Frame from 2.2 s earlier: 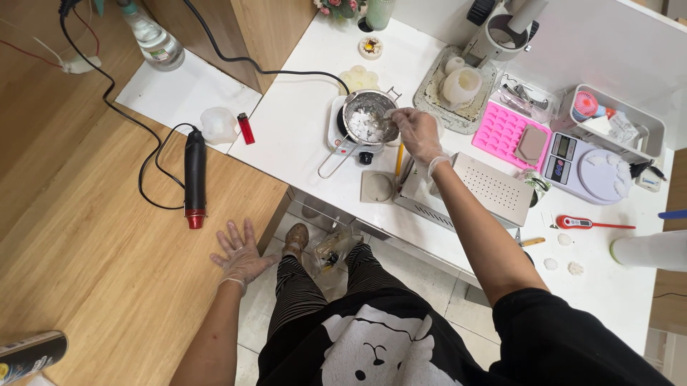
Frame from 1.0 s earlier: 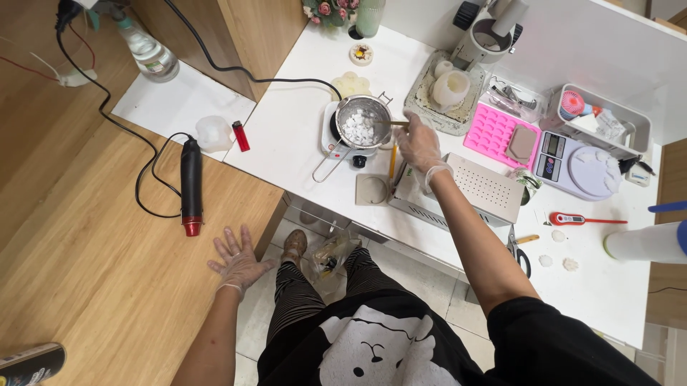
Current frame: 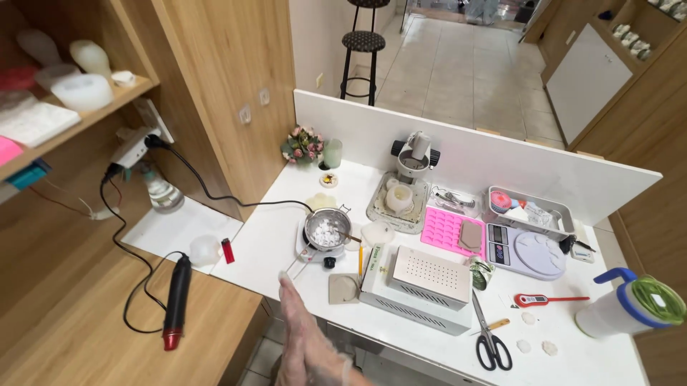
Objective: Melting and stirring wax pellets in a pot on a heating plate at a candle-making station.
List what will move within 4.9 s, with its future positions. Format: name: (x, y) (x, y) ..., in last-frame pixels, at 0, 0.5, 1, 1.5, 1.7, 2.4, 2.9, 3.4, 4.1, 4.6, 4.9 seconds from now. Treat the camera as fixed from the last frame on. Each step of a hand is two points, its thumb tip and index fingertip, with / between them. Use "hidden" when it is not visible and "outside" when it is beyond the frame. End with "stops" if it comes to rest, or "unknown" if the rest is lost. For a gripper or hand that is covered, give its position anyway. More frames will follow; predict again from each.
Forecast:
left hand: (298, 347)/(288, 309) (244, 303)/(271, 337) unknown
right hand: (290, 303)/(290, 275) (253, 333)/(263, 300) (279, 346)/(256, 329) (217, 383)/outside (295, 282)/(292, 289) (279, 211)/(253, 221) (278, 225)/(240, 229) (284, 212)/(253, 222) (290, 220)/(256, 236) (294, 259)/(265, 276) (316, 217)/(280, 226)

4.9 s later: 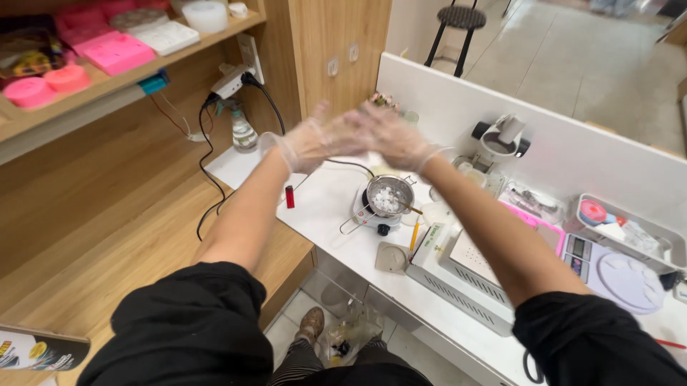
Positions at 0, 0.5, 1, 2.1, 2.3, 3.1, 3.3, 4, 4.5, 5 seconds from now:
thin metal stirring spoon: (409, 207) (409, 207) (389, 175) (384, 167) (384, 170) (383, 172) (387, 166) (383, 171) stops
left hand: (321, 151)/(368, 151) (305, 236)/(310, 213) (320, 225)/(309, 206) (319, 231)/(309, 212) (319, 232)/(309, 212) (320, 231)/(310, 212) (320, 232)/(309, 213) (320, 231)/(310, 213) (320, 231)/(309, 214) (313, 206)/(304, 205)
right hand: (377, 148)/(340, 145) (395, 211)/(417, 202) (410, 192)/(412, 194) (404, 187)/(402, 185) (404, 192)/(400, 187) (405, 191)/(402, 189) (405, 189)/(402, 188) (401, 193)/(397, 192) (407, 190)/(402, 190) (411, 188)/(407, 191)

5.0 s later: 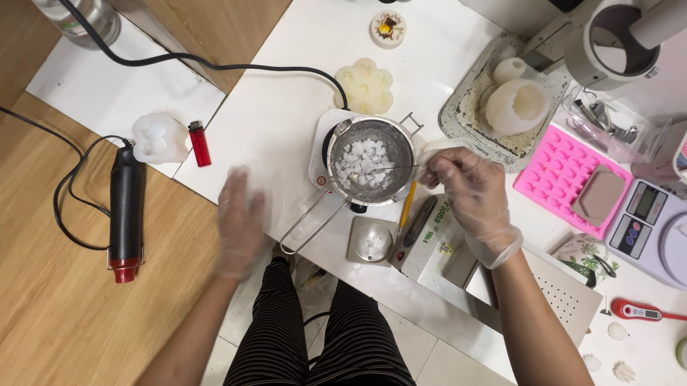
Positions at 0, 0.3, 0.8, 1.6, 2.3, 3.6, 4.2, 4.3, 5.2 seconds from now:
thin metal stirring spoon: (395, 167) (400, 162) (385, 156) (373, 152) (377, 153) (374, 155) (376, 152) (376, 147) (385, 132)
steel melting pot with wire handle: (370, 160) (373, 158) (362, 137) stops
left hand: (258, 190)/(245, 169) (307, 211)/(325, 243) (285, 170)/(293, 196) (290, 174)/(297, 195) (292, 176)/(299, 199) (296, 181)/(301, 203) stops
right hand: (434, 163)/(426, 164) (441, 156)/(432, 162) (408, 138)/(396, 145) (389, 136)/(381, 141) (393, 132)/(386, 142) (389, 136)/(383, 148) (397, 128)/(387, 144) (398, 129)/(387, 139) (403, 126)/(396, 129)

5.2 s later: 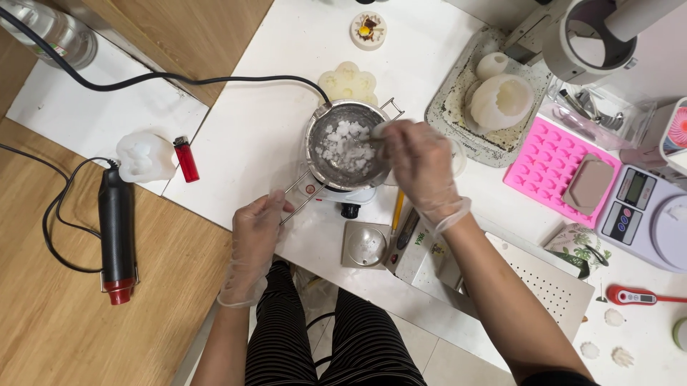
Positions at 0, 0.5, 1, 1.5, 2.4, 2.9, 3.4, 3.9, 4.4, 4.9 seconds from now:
thin metal stirring spoon: (367, 139) (367, 165) (355, 163) (363, 153) (392, 138) (368, 161) (371, 156) (365, 168) (370, 153) (386, 139)
left hand: (280, 193)/(292, 213) (276, 204)/(252, 177) stops
right hand: (384, 133)/(378, 136) (391, 145)/(384, 149) (381, 145)/(373, 150) (384, 147)/(375, 146) (427, 119)/(418, 124) (396, 144)/(389, 143) (393, 148)/(387, 148) (392, 147)/(386, 151) (385, 153)/(384, 150) (402, 132)/(397, 135)

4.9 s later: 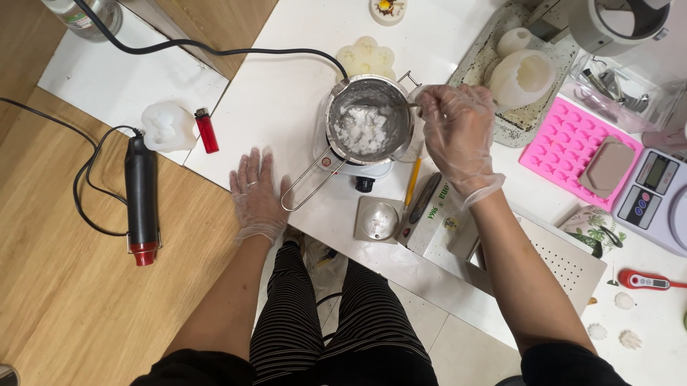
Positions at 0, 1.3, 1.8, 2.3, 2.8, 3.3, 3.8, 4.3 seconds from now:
thin metal stirring spoon: (403, 105) (389, 111) (382, 132) (403, 92) (401, 97) (405, 99) (377, 130) (378, 114)
left hand: (287, 178)/(266, 151) (287, 179)/(265, 151) (286, 179)/(265, 151) (303, 201)/(293, 188) (361, 186)/(360, 184) (358, 194)/(351, 187) (290, 186)/(269, 159) (291, 192)/(272, 160)
right hand: (420, 98)/(414, 101) (416, 106)/(410, 110) (409, 108)/(401, 113) (436, 79)/(428, 84) (431, 81)/(422, 85) (437, 81)/(430, 84) (399, 116)/(391, 116) (398, 112)/(390, 109)

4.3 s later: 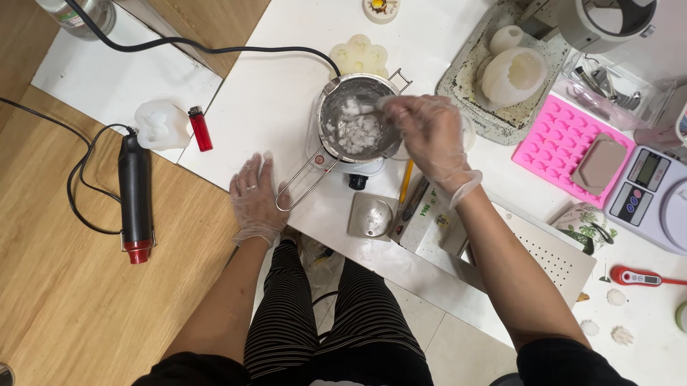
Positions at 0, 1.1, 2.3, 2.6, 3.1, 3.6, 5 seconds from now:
thin metal stirring spoon: (370, 112) (368, 111) (390, 114) (389, 112) (403, 94) (376, 126) (386, 108)
right hand: (390, 109)/(382, 106) (391, 108)/(381, 103) (409, 100)/(401, 105) (415, 95)/(406, 99) (423, 85)/(415, 86) (409, 99)/(397, 108) (408, 97)/(399, 99)

